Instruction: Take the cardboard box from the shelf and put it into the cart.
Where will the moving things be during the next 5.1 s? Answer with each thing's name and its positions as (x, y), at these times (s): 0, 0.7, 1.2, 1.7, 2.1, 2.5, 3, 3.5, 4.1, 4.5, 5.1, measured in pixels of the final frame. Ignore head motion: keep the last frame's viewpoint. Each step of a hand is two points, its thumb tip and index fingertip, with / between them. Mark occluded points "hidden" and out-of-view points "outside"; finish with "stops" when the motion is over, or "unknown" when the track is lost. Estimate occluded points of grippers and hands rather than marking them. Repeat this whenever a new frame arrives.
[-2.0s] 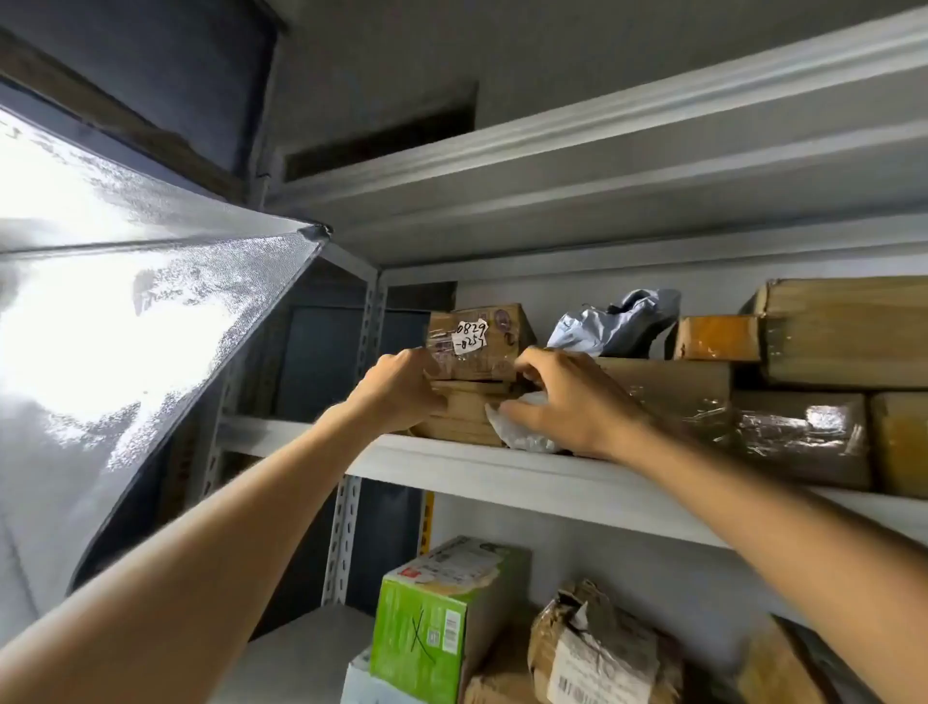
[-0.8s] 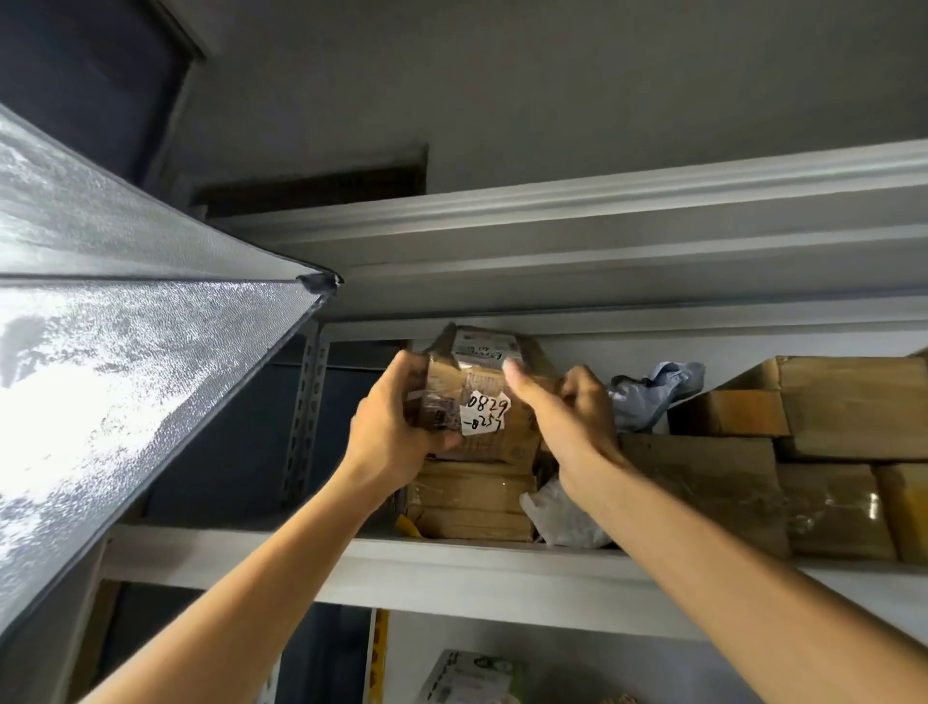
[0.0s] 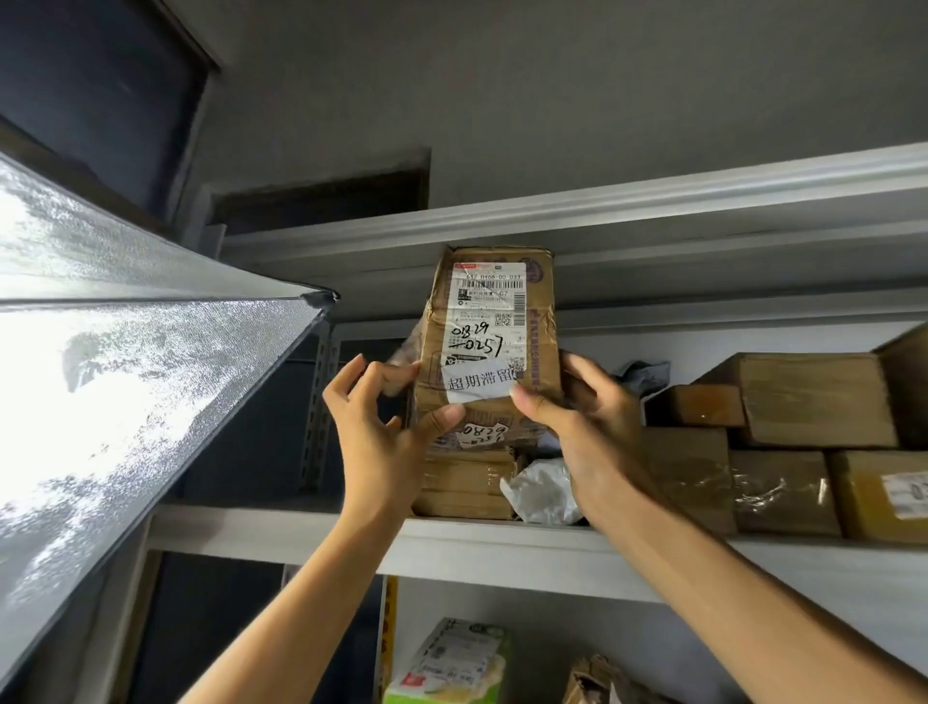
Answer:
small cardboard box with handwritten label: (489, 345) (838, 343) hidden hidden hidden hidden hidden hidden hidden hidden hidden
left hand: (464, 410)/(423, 378) (806, 446)/(727, 364) unknown
right hand: (508, 397)/(530, 360) (894, 424)/(899, 332) unknown

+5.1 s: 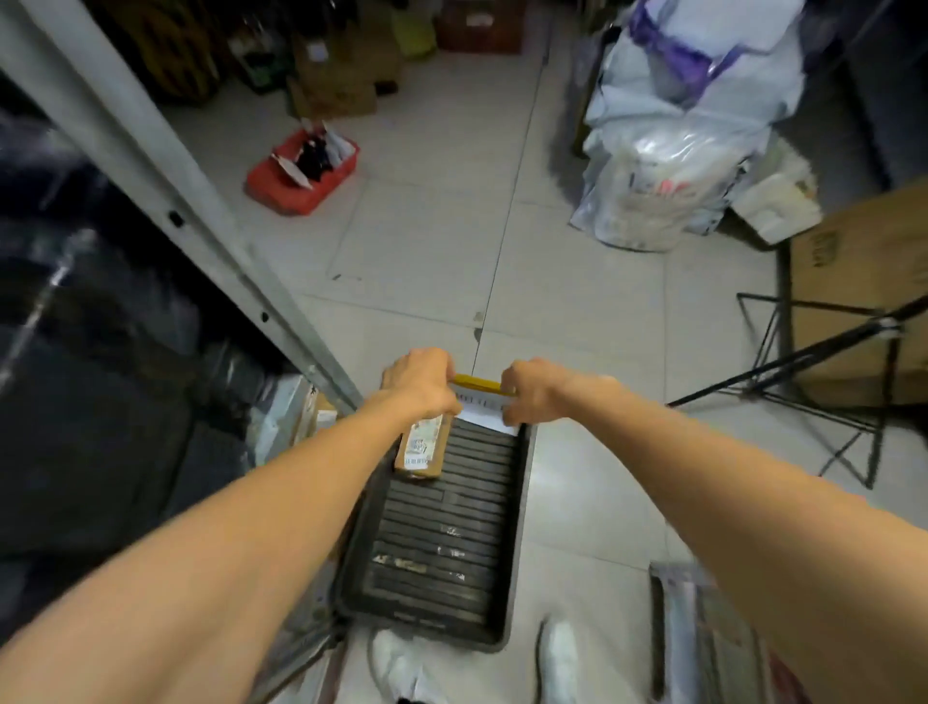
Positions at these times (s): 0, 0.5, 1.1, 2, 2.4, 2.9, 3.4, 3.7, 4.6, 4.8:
left hand: (460, 409)/(455, 378) (514, 692)/(387, 537) unknown
right hand: (506, 415)/(508, 394) (871, 596)/(715, 341) unknown

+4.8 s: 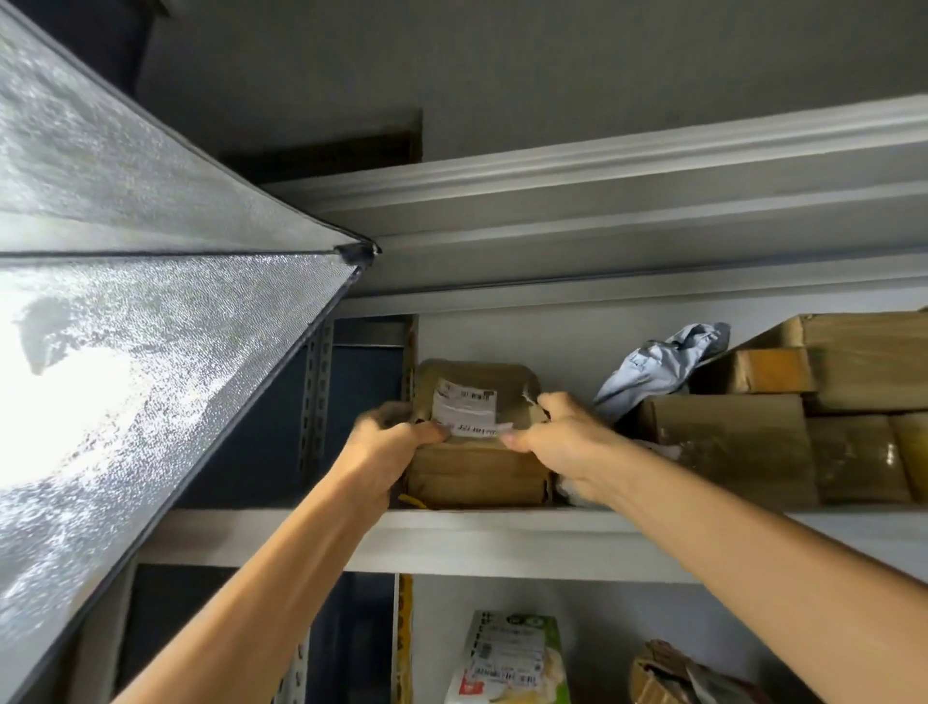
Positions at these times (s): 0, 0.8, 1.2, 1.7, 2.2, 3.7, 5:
worn cardboard box with yellow tape: (476, 433) (523, 334) (877, 275) hidden hidden hidden hidden
left hand: (448, 427)/(430, 410) (496, 464)/(457, 359) (859, 472)/(720, 318) unknown
right hand: (493, 432)/(525, 401) (572, 426)/(588, 318) outside unknown

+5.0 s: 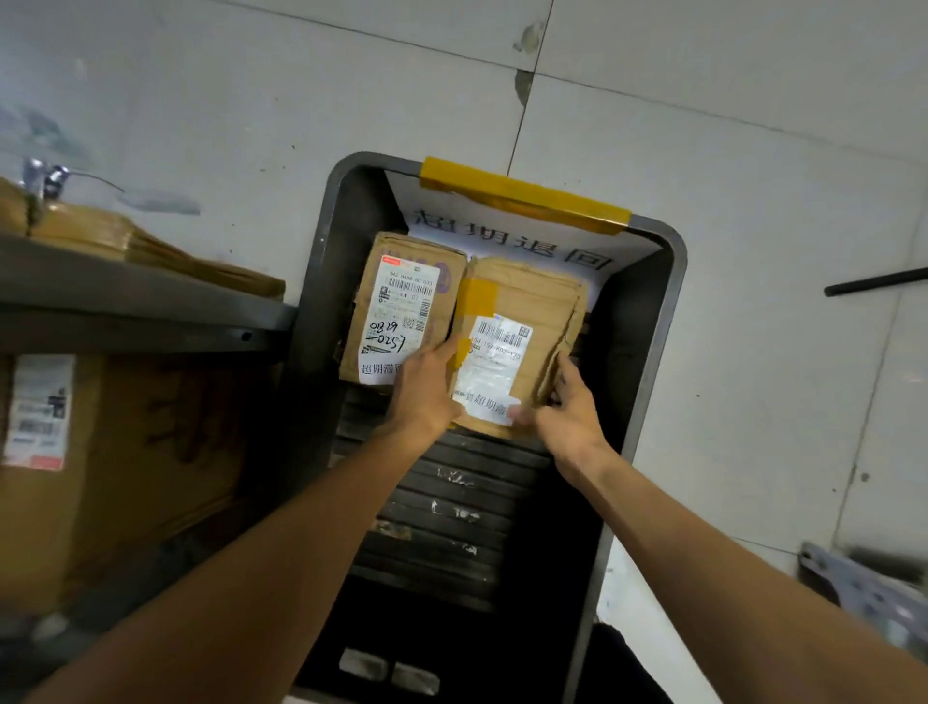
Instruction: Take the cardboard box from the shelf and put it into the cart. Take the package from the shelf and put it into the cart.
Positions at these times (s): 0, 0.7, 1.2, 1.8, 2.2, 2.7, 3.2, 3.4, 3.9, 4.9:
worn cardboard box with yellow tape: (512, 345) (513, 425) (513, 425) (513, 425) hidden hidden hidden hidden hidden hidden

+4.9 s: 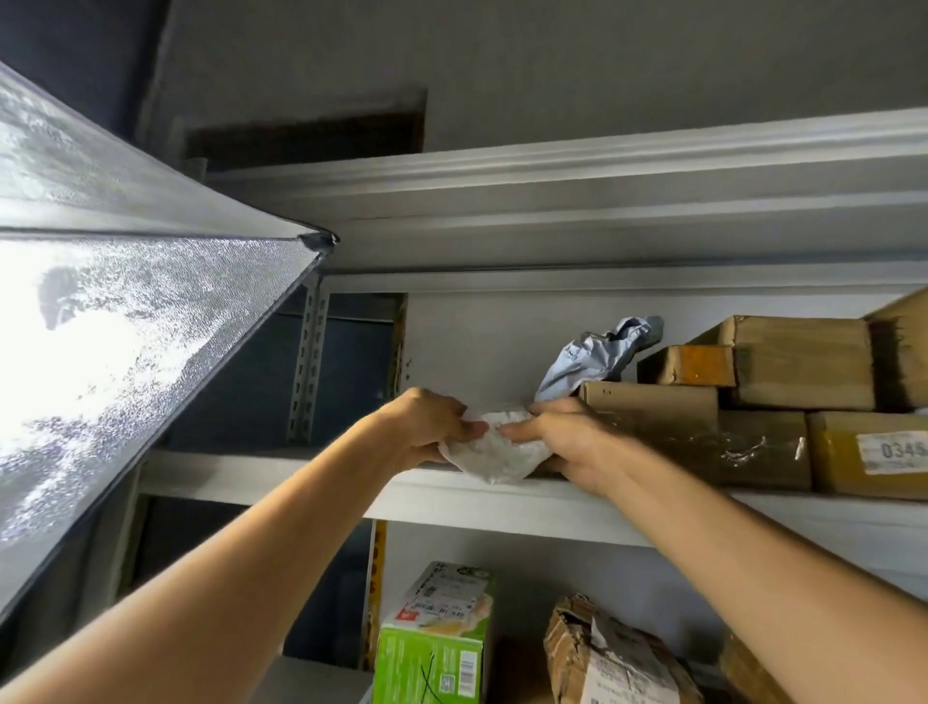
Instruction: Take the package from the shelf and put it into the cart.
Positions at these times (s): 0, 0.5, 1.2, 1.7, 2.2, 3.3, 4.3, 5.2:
white bubble mailer: (496, 444) (506, 363) (529, 383) (529, 368) (480, 353) (422, 409) (389, 438) (389, 438)
crumpled gray plastic mailer: (597, 357) (597, 357) (597, 357) (597, 357) (597, 357) (597, 357) (597, 357) (582, 329)
left hand: (481, 431)/(486, 418) (484, 456)/(475, 360) (518, 406)/(509, 342) (508, 427)/(489, 365) (488, 427)/(460, 365) (419, 429)/(416, 391) (453, 401)/(436, 360) (555, 362)/(531, 324)
right hand: (493, 438)/(505, 415) (502, 436)/(534, 361) (546, 418)/(539, 367) (527, 388)/(520, 391) (503, 387)/(530, 372) (424, 410)/(423, 374) (454, 385)/(461, 372) (588, 316)/(620, 313)

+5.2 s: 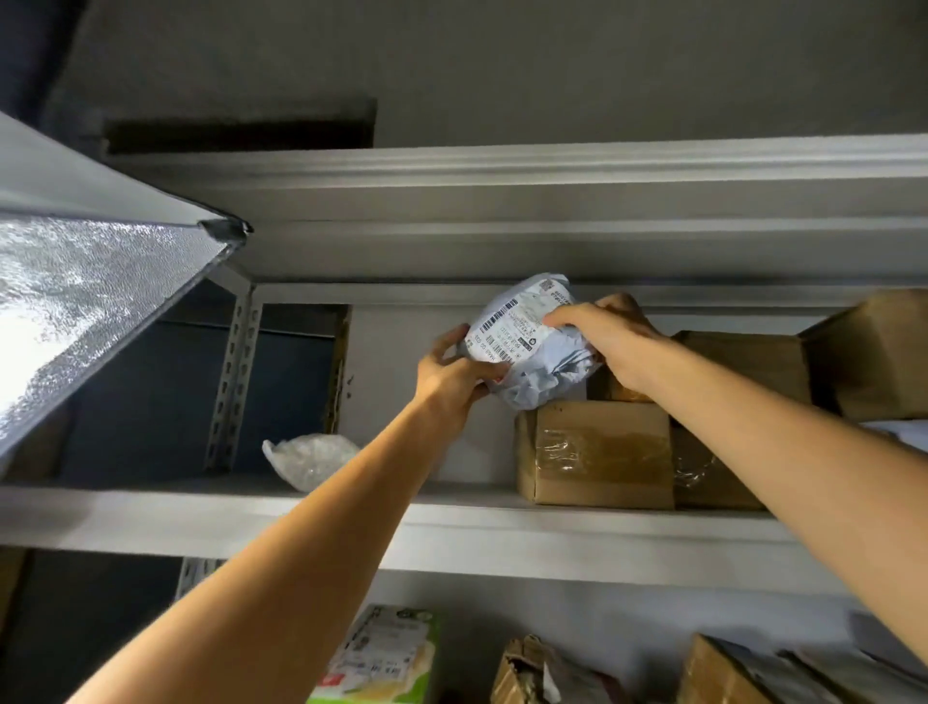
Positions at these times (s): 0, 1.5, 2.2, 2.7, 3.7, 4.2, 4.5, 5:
crumpled gray plastic mailer: (531, 341) (413, 383) (351, 366) (325, 432) stops
small box with orange tape: (616, 386) (616, 386) (616, 386) (616, 386) (616, 386) (631, 377) (614, 373) (566, 349)
left hand: (503, 376)/(478, 336) (376, 386)/(366, 393) (299, 360)/(319, 351) (291, 408)/(304, 408) (539, 394)/(524, 373) (609, 386)/(597, 366) (548, 344)/(542, 366) (541, 377)/(514, 357)
right hand: (537, 327)/(570, 325) (457, 412)/(472, 403) (397, 382)/(399, 381) (344, 433)/(338, 429) (571, 385)/(583, 357) (620, 374)/(655, 353) (595, 378)/(640, 343) (616, 381)/(614, 331)

